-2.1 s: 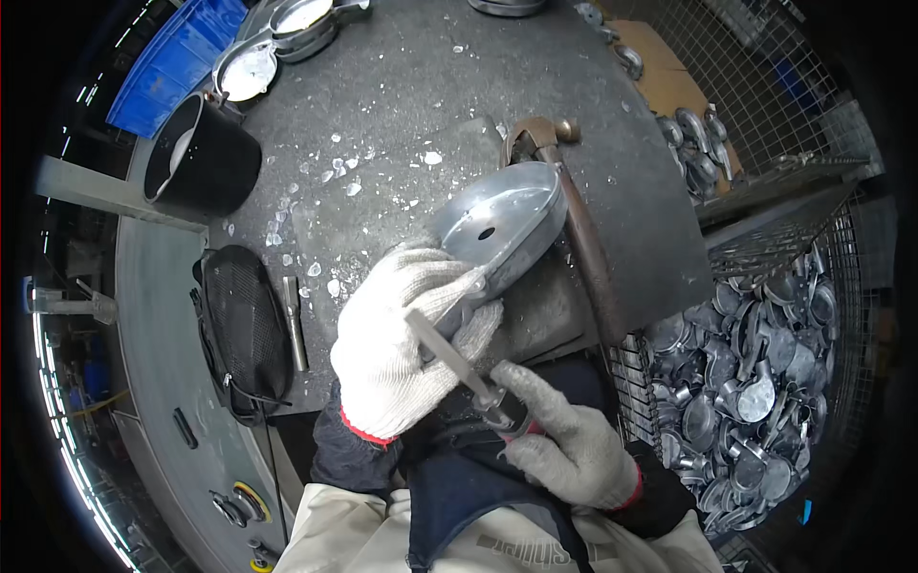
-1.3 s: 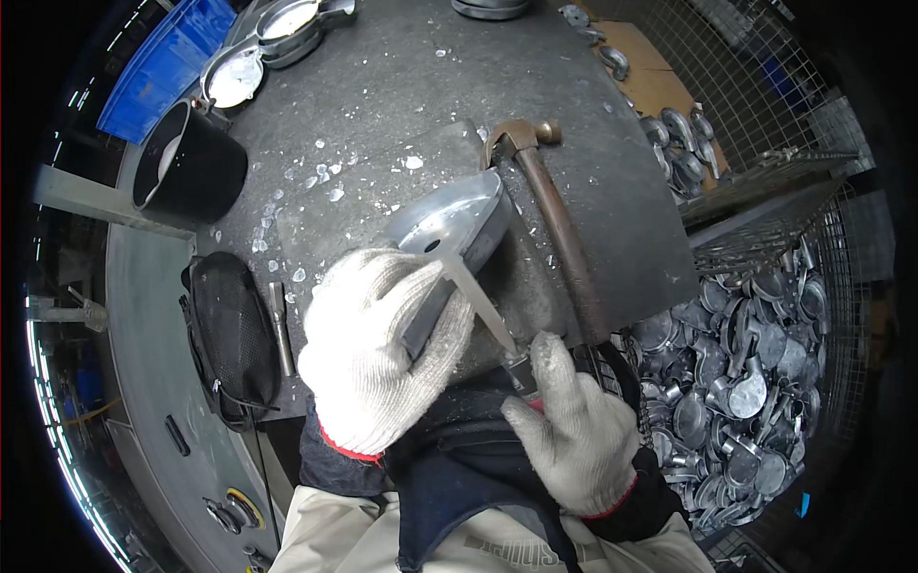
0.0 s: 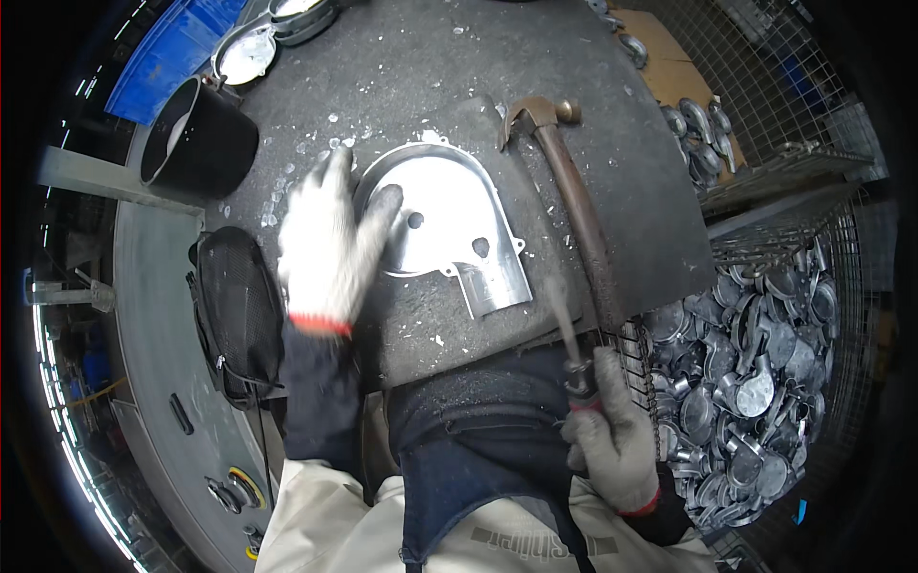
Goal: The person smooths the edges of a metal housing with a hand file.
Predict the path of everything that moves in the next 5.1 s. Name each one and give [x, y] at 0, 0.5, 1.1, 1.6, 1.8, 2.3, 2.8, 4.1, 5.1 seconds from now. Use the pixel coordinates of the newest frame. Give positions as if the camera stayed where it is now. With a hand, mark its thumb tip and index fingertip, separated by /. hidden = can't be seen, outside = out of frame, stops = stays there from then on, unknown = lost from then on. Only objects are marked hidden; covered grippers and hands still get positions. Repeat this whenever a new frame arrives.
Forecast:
round metal housing with spout: [438, 222] [441, 255] [444, 275] [446, 282] [446, 282] [448, 288] [469, 306] [470, 303] [461, 302]
hand file with red handle: [577, 372] [544, 373] [546, 361] [542, 365] [540, 365] [531, 338] [524, 329] [486, 325] [505, 363]
left hand: [368, 190]/[340, 156] [363, 222]/[365, 194] [371, 245]/[370, 208] [373, 268]/[368, 224] [373, 266]/[370, 225] [376, 274]/[374, 230] [404, 283]/[403, 241] [403, 271]/[412, 247] [404, 252]/[411, 225]
right hand: [580, 417]/[599, 352] [551, 413]/[558, 351] [552, 415]/[562, 350] [553, 414]/[562, 353] [556, 414]/[562, 354] [536, 382]/[553, 327] [535, 379]/[548, 320] [504, 381]/[508, 318] [542, 420]/[526, 358]

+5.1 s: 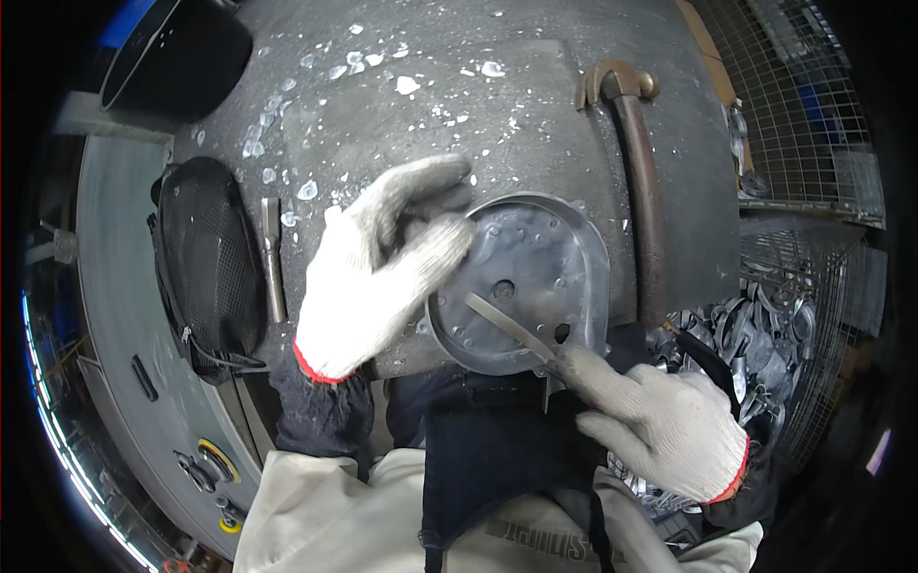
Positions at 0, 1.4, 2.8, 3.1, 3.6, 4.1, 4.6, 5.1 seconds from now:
round metal housing with spout: [519, 288] [502, 276] [485, 252] [508, 67] hidden hidden hidden hidden
round metal housing with spout: hidden hidden outside outside outside hidden [497, 127] [402, 190]
hand file with red handle: [554, 361] [577, 383] [585, 356] [624, 319] [607, 321] [618, 317] [620, 373] [576, 348]
left hand: [455, 215]/[457, 177] [472, 188]/[479, 156] [435, 167]/[434, 144] [410, 23]/[406, 32] outside unknown
right hand: [591, 428]/[578, 357] [606, 445]/[594, 376] [602, 425]/[615, 335] [630, 368]/[644, 310] [610, 366]/[618, 303] [633, 364]/[633, 309] [626, 438]/[638, 361] [589, 420]/[598, 339]

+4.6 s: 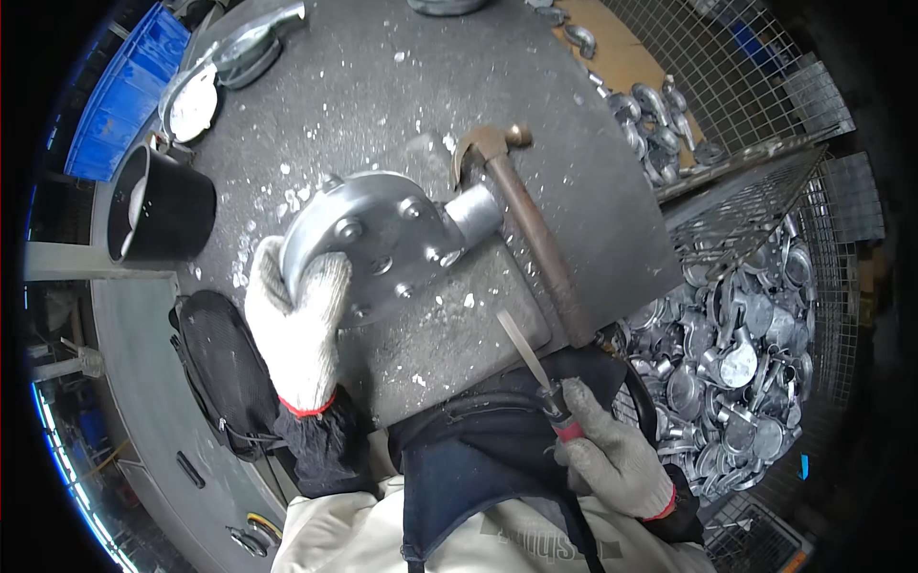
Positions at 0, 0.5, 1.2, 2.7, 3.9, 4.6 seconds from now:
round metal housing with spout: [380, 244] [345, 296] [343, 298] [335, 314] [343, 300] [380, 315]
hand file with red handle: [551, 395] [500, 384] [494, 363] [469, 372] [492, 389] [510, 382]
left hand: [331, 251]/[305, 238] [336, 336]/[269, 291] [316, 336]/[254, 300] [307, 355]/[268, 332] [318, 328]/[272, 286] [330, 309]/[337, 286]
right hand: [570, 449]/[568, 382] [525, 440]/[518, 373] [521, 425]/[508, 364] [499, 427]/[495, 356] [514, 440]/[507, 379] [522, 432]/[521, 371]

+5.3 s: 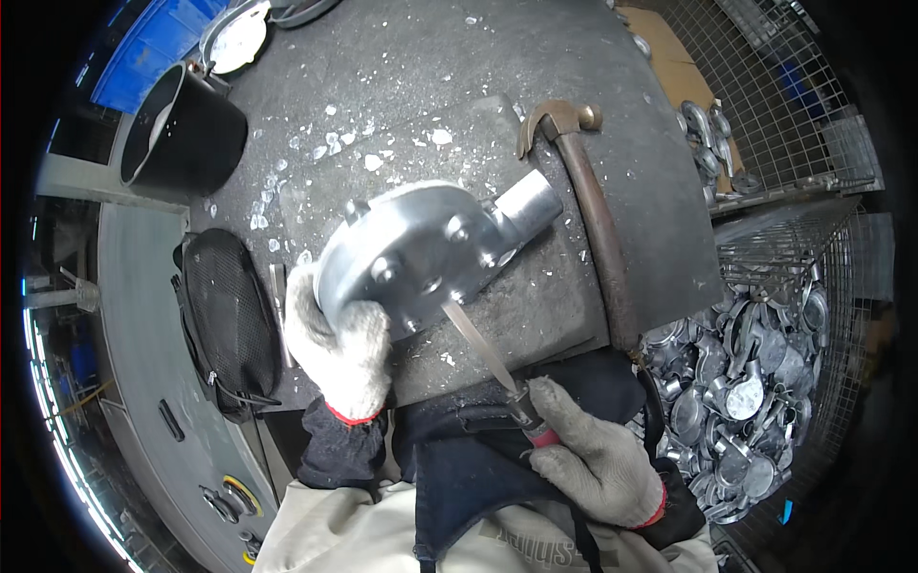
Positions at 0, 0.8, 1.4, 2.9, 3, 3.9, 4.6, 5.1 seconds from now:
round metal housing with spout: [416, 258] [416, 280] [417, 279] [433, 282] [431, 280] [437, 283] [439, 288] [441, 296]
hand file with red handle: [519, 398] [491, 386] [502, 388] [510, 385] [514, 386] [503, 390] [560, 338] [557, 322]
left hand: [367, 295]/[320, 254] [324, 313]/[336, 315] [315, 319]/[329, 304] [388, 321]/[351, 315] [393, 322]/[350, 312] [397, 326]/[355, 296] [406, 338]/[361, 282] [404, 345]/[374, 292]
right hand: [535, 465]/[542, 383] [531, 439]/[514, 366] [519, 459]/[519, 382] [539, 445]/[530, 364] [540, 445]/[533, 363] [546, 442]/[524, 375] [575, 408]/[584, 320] [564, 388]/[575, 305]

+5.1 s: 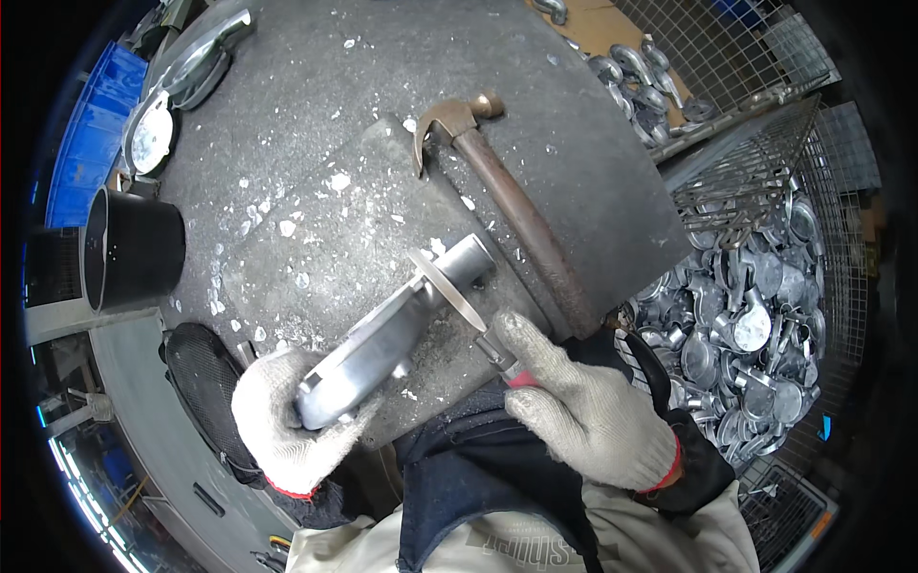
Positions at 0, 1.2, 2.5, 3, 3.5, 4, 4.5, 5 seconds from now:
round metal housing with spout: [376, 344] [350, 306] [374, 274] [379, 294] [370, 279] [405, 298] [413, 293] [407, 289]
hand file with red handle: [491, 342] [516, 387] [520, 378] [567, 378] [531, 369] [500, 383] [506, 391] [489, 408]
left hand: [357, 398]/[312, 361] [370, 363]/[316, 339] [470, 382]/[461, 315] [419, 409]/[363, 367] [377, 348]/[331, 294] [418, 363]/[368, 324] [430, 365]/[388, 320] [418, 358]/[369, 316]
right hand: [515, 407]/[508, 319] [564, 449]/[536, 352] [551, 427]/[530, 336] [590, 432]/[572, 352] [558, 426]/[535, 338] [548, 427]/[504, 353] [516, 443]/[514, 362] [506, 463]/[500, 383]

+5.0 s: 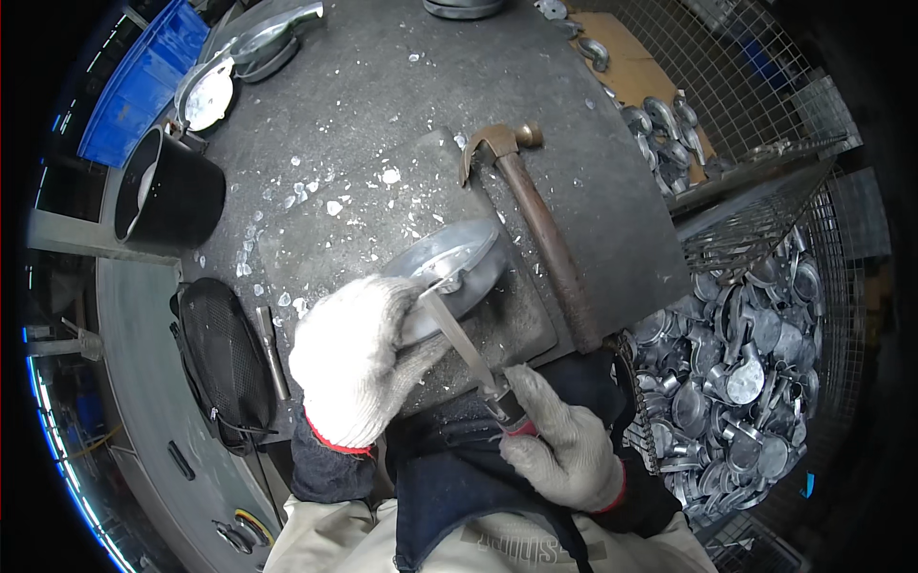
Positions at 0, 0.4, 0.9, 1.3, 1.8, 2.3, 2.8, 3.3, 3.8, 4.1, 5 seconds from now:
round metal housing with spout: [442, 275] [433, 280] [418, 271] [445, 269] [439, 269] [442, 266] [433, 265] [427, 261] [426, 264] [427, 258] [404, 271]
hand file with red handle: [496, 394] [513, 354] [578, 350] [548, 383] [477, 390] [489, 392] [493, 396] [479, 412] [472, 402] [476, 401] [521, 402]
left hand: [438, 342]/[406, 291] [434, 332]/[404, 290] [377, 370]/[390, 295] [420, 373]/[416, 333] [412, 359]/[408, 314] [411, 357]/[404, 317] [415, 352]/[402, 306] [416, 349]/[407, 299] [425, 366]/[412, 313] [439, 354]/[418, 311] [326, 235]/[320, 221]
right hand: [503, 451]/[510, 371] [520, 410]/[531, 331] [580, 392]/[597, 328] [556, 442]/[561, 352] [513, 431]/[488, 356] [529, 427]/[487, 368] [525, 442]/[499, 365] [501, 462]/[486, 377] [504, 454]/[476, 378] [507, 451]/[476, 375] [536, 452]/[533, 394]

